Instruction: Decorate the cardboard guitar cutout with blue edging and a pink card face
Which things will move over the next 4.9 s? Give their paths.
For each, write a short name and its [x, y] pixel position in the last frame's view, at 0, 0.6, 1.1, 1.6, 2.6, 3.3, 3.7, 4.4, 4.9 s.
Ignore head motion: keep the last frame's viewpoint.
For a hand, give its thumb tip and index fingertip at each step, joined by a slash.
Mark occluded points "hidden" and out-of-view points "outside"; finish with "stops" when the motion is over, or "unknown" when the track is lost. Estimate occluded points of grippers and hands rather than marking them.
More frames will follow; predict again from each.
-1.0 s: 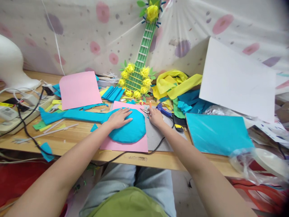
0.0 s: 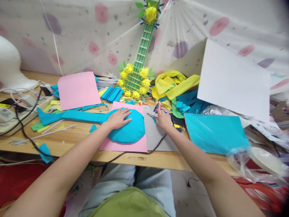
blue-wrapped guitar cutout: [123, 125] [123, 125] [123, 126] [124, 122] [126, 116] stops
pink card sheet: [125, 128] [125, 128] [126, 128] [126, 124] [128, 117] stops
orange pen: [159, 107] [135, 98] [132, 97] [131, 91] [147, 104] [151, 120] [148, 123] [152, 114] [152, 110]
right hand: [157, 118]/[156, 112] [134, 103]/[133, 98] [130, 103]/[130, 98] [130, 96]/[129, 93] [147, 100]/[147, 104] [153, 114]/[154, 118] [149, 117]/[150, 122] [154, 110]/[156, 113] [153, 106]/[155, 110]

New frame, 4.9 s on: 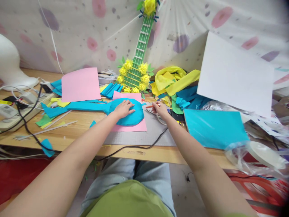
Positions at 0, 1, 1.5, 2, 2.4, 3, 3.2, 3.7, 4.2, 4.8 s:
orange pen: [151, 106] [149, 110] [147, 112] [121, 127] [113, 126] [109, 125] [114, 128] [133, 131] [143, 126] [155, 113]
left hand: [135, 110]/[134, 105] [134, 110]/[134, 105] [134, 110]/[134, 106] [130, 114]/[133, 106] stops
right hand: [152, 102]/[153, 106] [149, 106]/[151, 110] [151, 106]/[149, 111] [118, 128]/[114, 125] [113, 128]/[109, 123] [110, 128]/[109, 125] [114, 131]/[114, 128] [133, 134]/[129, 131] [145, 126]/[141, 126] [157, 113]/[155, 112]

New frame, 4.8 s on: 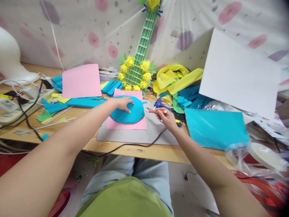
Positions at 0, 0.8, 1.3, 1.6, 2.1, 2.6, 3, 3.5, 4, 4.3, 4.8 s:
orange pen: [156, 112] [156, 104] [154, 102] [152, 105] [152, 106] [152, 105] [152, 105] [147, 102] [140, 107] [137, 107] [137, 104]
left hand: [130, 114]/[133, 105] [130, 102]/[131, 96] [105, 98]/[102, 97] [106, 109]/[110, 102] [106, 108]/[111, 103] [106, 100]/[105, 100] [105, 103]/[103, 102] [122, 102]/[121, 103] [130, 107]/[129, 110] [131, 107]/[130, 109] [131, 102]/[132, 102]
right hand: [158, 111]/[156, 111] [153, 105]/[153, 100] [152, 104]/[151, 99] [151, 107]/[150, 101] [152, 108]/[151, 101] [151, 109]/[150, 102] [151, 109]/[150, 102] [154, 101]/[151, 103] [148, 103]/[145, 106] [146, 104]/[143, 106] [143, 105]/[140, 104]

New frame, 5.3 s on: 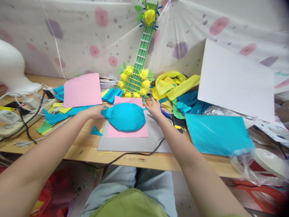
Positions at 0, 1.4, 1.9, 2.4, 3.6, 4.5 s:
blue-wrapped guitar cutout: [123, 116] [136, 83] [99, 76] [98, 83] [97, 90] [97, 90]
white-handled scissors: [164, 121] [164, 121] [164, 121] [164, 121] [159, 121] [150, 113]
left hand: [108, 118]/[111, 112] [124, 100]/[121, 97] [98, 91]/[86, 84] [93, 92]/[83, 89] [114, 117]/[110, 112] [119, 116]/[112, 107]
right hand: [145, 106]/[151, 97] [156, 95]/[151, 94] [149, 103]/[147, 106] [148, 109]/[147, 111] [164, 124]/[163, 122] [144, 113]/[148, 113]

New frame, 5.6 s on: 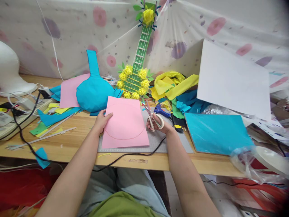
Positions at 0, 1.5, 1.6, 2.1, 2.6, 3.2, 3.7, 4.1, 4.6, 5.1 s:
right hand: [152, 114]/[149, 122] [147, 117]/[147, 121] [147, 117]/[147, 121] [146, 117]/[147, 121] [147, 118]/[149, 122] [148, 119]/[151, 122] [150, 122]/[153, 124] unknown

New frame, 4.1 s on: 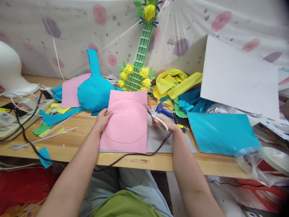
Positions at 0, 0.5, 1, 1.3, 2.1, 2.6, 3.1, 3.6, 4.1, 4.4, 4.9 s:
left hand: [114, 112]/[112, 111] [116, 113]/[114, 111] [116, 113]/[114, 111] [116, 113]/[113, 111] [117, 113]/[114, 111] [117, 114]/[114, 112] [118, 110]/[116, 109] [120, 111]/[118, 109] [119, 111]/[117, 109] [118, 111]/[117, 109] [120, 113]/[119, 110]

